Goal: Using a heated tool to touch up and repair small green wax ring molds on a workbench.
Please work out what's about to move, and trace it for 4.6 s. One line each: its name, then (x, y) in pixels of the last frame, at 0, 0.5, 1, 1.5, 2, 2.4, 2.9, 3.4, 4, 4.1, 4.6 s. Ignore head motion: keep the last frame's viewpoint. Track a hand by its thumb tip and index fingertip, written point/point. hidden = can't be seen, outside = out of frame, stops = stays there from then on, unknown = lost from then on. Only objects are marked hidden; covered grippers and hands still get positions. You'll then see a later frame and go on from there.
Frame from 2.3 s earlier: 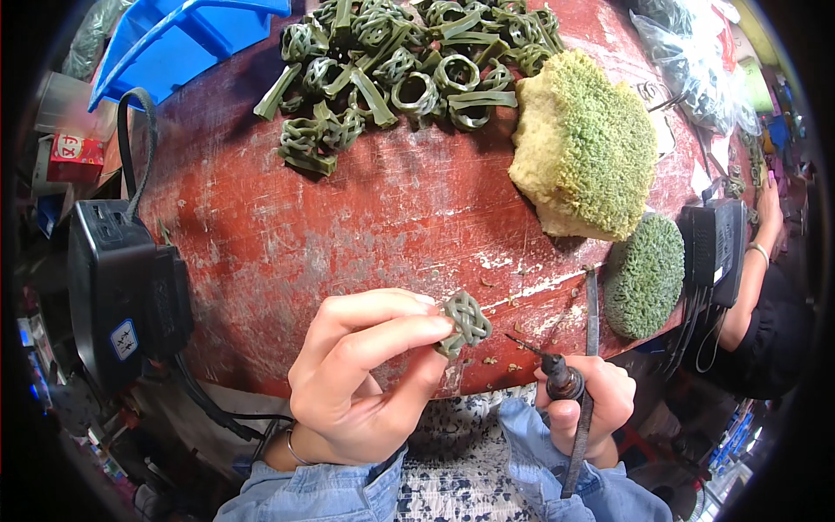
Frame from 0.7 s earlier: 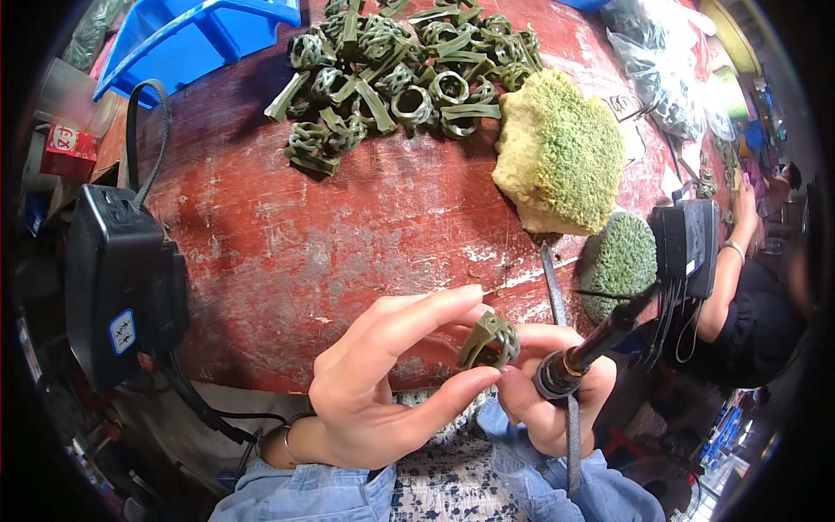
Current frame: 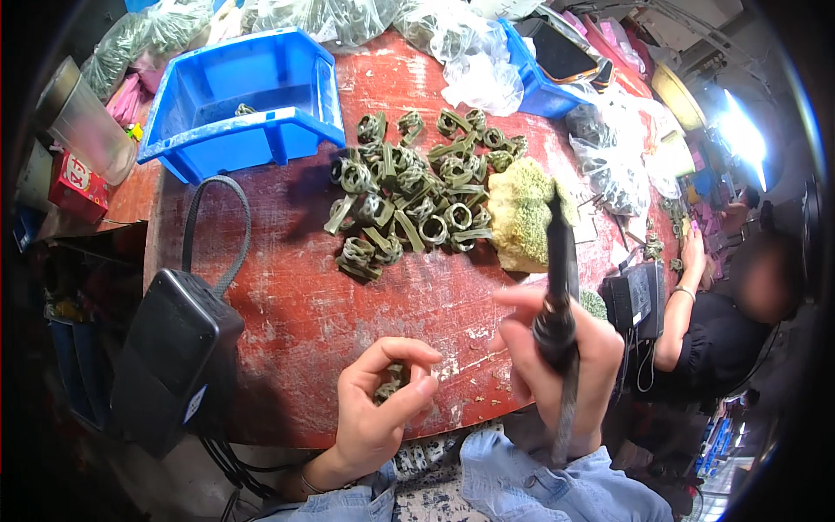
black soldering iron: (558, 294) (481, 274) (558, 340) (581, 351) (631, 394) (606, 373) (605, 364) (633, 383) (629, 398) (630, 400) (626, 394)
flat metal scraping blade: (571, 346) (518, 317) (555, 380) (571, 370) (583, 390) (579, 381) (577, 373) (588, 380) (593, 389) (593, 389) (593, 376)
green wax ring mold: (389, 382) (387, 389) (419, 403) (432, 414) (432, 424) (437, 423) (441, 422) (444, 418) stops
green wax ring mold: (458, 217) (478, 305) (496, 403) (496, 394) (510, 399) (514, 403) (520, 397) (520, 391) stops
green wax ring mold: (467, 239) (450, 296) (468, 296) stops
left hand: (428, 383)/(432, 355) (429, 379)/(431, 365) (476, 397)/(486, 369) (492, 411)/(478, 377) (497, 418)/(493, 374) (492, 427)/(502, 384) (494, 423)/(502, 380) (506, 416)/(496, 372) (506, 410)/(494, 368) (503, 410)/(488, 369) (497, 412)/(494, 372)
right hand: (499, 331)/(511, 295) (464, 306)/(470, 295) (514, 396)/(498, 382) (541, 375)/(523, 357) (576, 390)/(552, 382) (560, 378)/(533, 386) (580, 365)/(552, 371) (595, 374)/(565, 378) (579, 393)/(554, 390) (584, 396)/(559, 392) (561, 384)/(545, 372)

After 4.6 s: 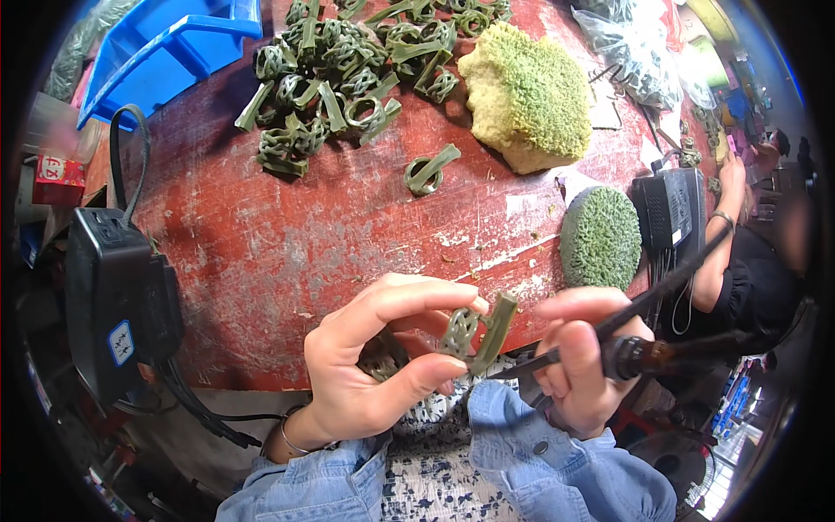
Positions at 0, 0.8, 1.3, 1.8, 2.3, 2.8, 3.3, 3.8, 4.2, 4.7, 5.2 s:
black soldering iron: (665, 355) (592, 340) (588, 328) (585, 338) (661, 333) (513, 348) (498, 348) (494, 342) (501, 342) (493, 336) (502, 337)
flat metal scraping blade: (620, 317) (556, 303) (549, 303) (558, 297) (603, 292) (548, 346) stops
green wax ring mold: (381, 358) (379, 340) (381, 346) (382, 350) (375, 342) (343, 336) stops
green wax ring mold: (475, 334) (457, 341) (460, 330) (457, 332) (447, 321) (403, 297) (398, 289) stops
left hand: (465, 363)/(462, 300) (437, 333)/(466, 289) (457, 364)/(456, 291) (461, 390)/(446, 289) (457, 359)/(438, 279) (429, 341)/(384, 256) (418, 328)/(370, 252) (418, 327)/(369, 250) (416, 326)/(374, 251) (428, 337)/(380, 254) (425, 335)/(380, 253)
right hand: (569, 326)/(548, 303) (490, 366)/(486, 332) (481, 352)/(479, 323) (479, 363)/(478, 325) (596, 309)/(615, 291) (475, 384)/(505, 330) (472, 381)/(512, 337) (471, 377)/(510, 335) (474, 376)/(512, 337) stops

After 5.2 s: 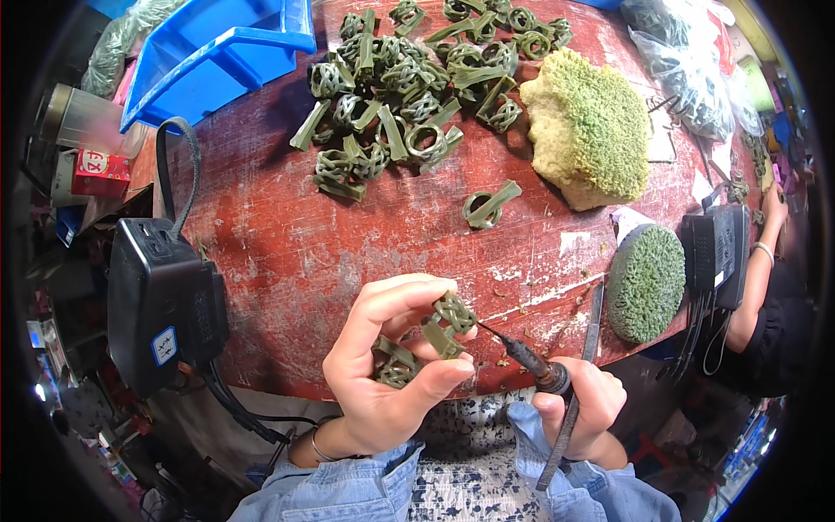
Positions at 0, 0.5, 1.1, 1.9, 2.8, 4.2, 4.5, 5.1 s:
black soldering iron: (541, 369) (556, 371) (576, 340) (586, 352) (591, 345) (578, 368) (574, 366) (552, 377)
flat metal scraping blade: (581, 385) (588, 383) (584, 391) (597, 384) (587, 376) (571, 371) (571, 372) (589, 383)
green wax ring mold: (393, 364) (401, 369) (422, 387) (413, 379) (424, 387) (421, 380) (419, 385) (401, 373)
green wax ring mold: (449, 322) (462, 328) (502, 350) (497, 339) (517, 338) (493, 355) (490, 356) (455, 329)
left hand: (472, 369)/(436, 286) (485, 373)/(449, 289) (501, 386)/(500, 308) (500, 379)/(484, 310) (499, 380)/(503, 327) (502, 378)/(499, 318) (497, 375)/(497, 323) (474, 347)/(456, 298)
right hand: (512, 399)/(551, 365) (523, 403)/(554, 365) (507, 377)/(530, 328) (536, 384)/(563, 341) (509, 369)/(542, 325) (501, 389)/(518, 348) (501, 388)/(516, 345) (521, 397)/(553, 360)

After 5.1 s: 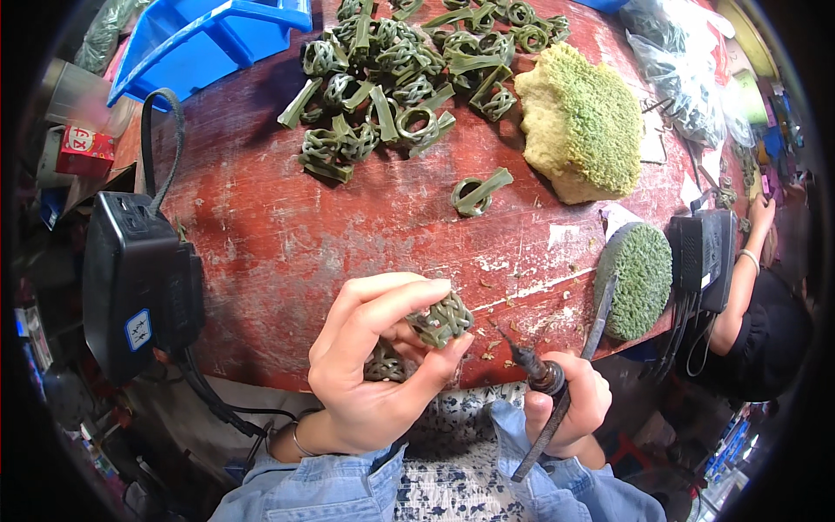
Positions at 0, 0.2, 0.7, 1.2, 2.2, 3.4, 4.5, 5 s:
left hand: (460, 339)/(444, 286) (456, 331)/(436, 279) (454, 333)/(433, 281) (458, 336)/(441, 282) (461, 332)/(440, 277) (455, 332)/(437, 282) (452, 330)/(437, 280) (441, 329)/(433, 280)

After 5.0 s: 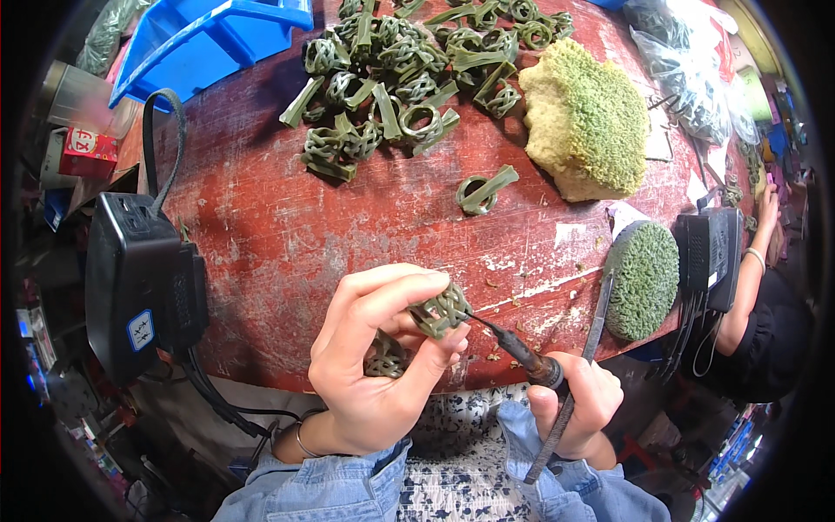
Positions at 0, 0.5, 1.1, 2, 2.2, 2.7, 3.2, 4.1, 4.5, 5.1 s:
black soldering iron: (534, 363) (602, 355) (640, 366) (651, 462) (667, 459) (679, 447) (689, 406) (684, 368) (699, 342) (704, 324)
flat metal scraping blade: (581, 378) (622, 375) (623, 366) (612, 410) (624, 406) (624, 404) (647, 373) (664, 342) (665, 325) (662, 313)
green wax ring mold: (382, 356) (386, 359) (408, 364) (430, 410) (434, 408) (430, 384) (438, 374) (445, 370) stops
green wax ring mold: (441, 309) (444, 312) (476, 347) (515, 381) (518, 382) (495, 380) (509, 356) (517, 347) stops
left hand: (446, 329)/(437, 280) (446, 327)/(435, 283) (464, 358)/(479, 308) (514, 405)/(518, 339) (515, 408)/(516, 336) (477, 386)/(496, 333) (504, 374)/(505, 314) (510, 364)/(503, 308) (505, 366)/(507, 315) (508, 363)/(510, 312)
right hand: (511, 390)/(549, 359) (580, 380)/(585, 353) (581, 363)/(573, 327) (579, 416)/(577, 372) (606, 410)/(599, 365) (604, 406)/(589, 378) (610, 361)/(600, 343) (603, 333)/(577, 327) (606, 331)/(585, 327) (619, 314)/(600, 318)

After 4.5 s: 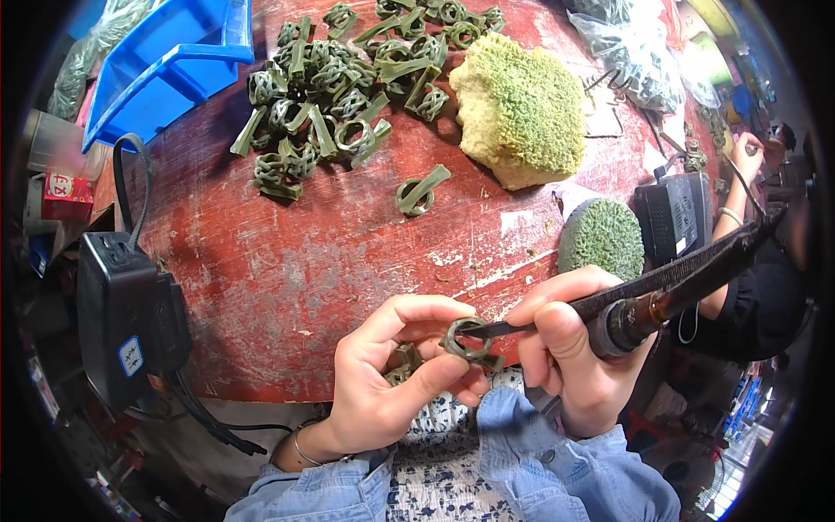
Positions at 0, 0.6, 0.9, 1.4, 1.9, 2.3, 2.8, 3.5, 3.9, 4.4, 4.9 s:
black soldering iron: (655, 308) (659, 289) (665, 262) (696, 290) (566, 354) (530, 358) (553, 317) (542, 257) (454, 198) (598, 323) (665, 357)
flat metal scraping blade: (613, 296) (610, 285) (609, 274) (657, 278) (584, 357) (564, 369) (557, 368) (559, 343) (507, 259) (589, 355) (610, 348)
green wax ring mold: (403, 365) (403, 363) (396, 367) (395, 381) (380, 373) (377, 370) (409, 378) (334, 347) (300, 351) (345, 371) (376, 388)
green wax ring mold: (470, 342) (469, 337) (465, 339) (464, 352) (435, 330) (426, 325) (459, 334) (376, 320) (374, 342) (371, 366) (399, 379)
green wax ring mold: (419, 193) (419, 193) (419, 193) (419, 193) (419, 193) (419, 193) (419, 193) (419, 193) (400, 234) (399, 359) (451, 380)
left hand: (460, 355)/(459, 307) (463, 353)/(461, 304) (463, 357)/(464, 300) (478, 374)/(457, 323) (453, 348)/(432, 302) (445, 343)/(425, 294) (451, 346)/(442, 292) (387, 333)/(402, 283) (347, 349)/(354, 338) (428, 379)/(409, 299) (469, 405)/(441, 332)
right hand: (549, 310)/(528, 308) (562, 291)/(543, 298) (591, 259)/(559, 273) (639, 279)/(642, 261) (512, 379)/(545, 334) (493, 384)/(530, 347) (476, 364)/(492, 312) (475, 294)/(474, 246) (457, 241)/(443, 217) (538, 369)/(503, 360) (578, 354)/(540, 339)

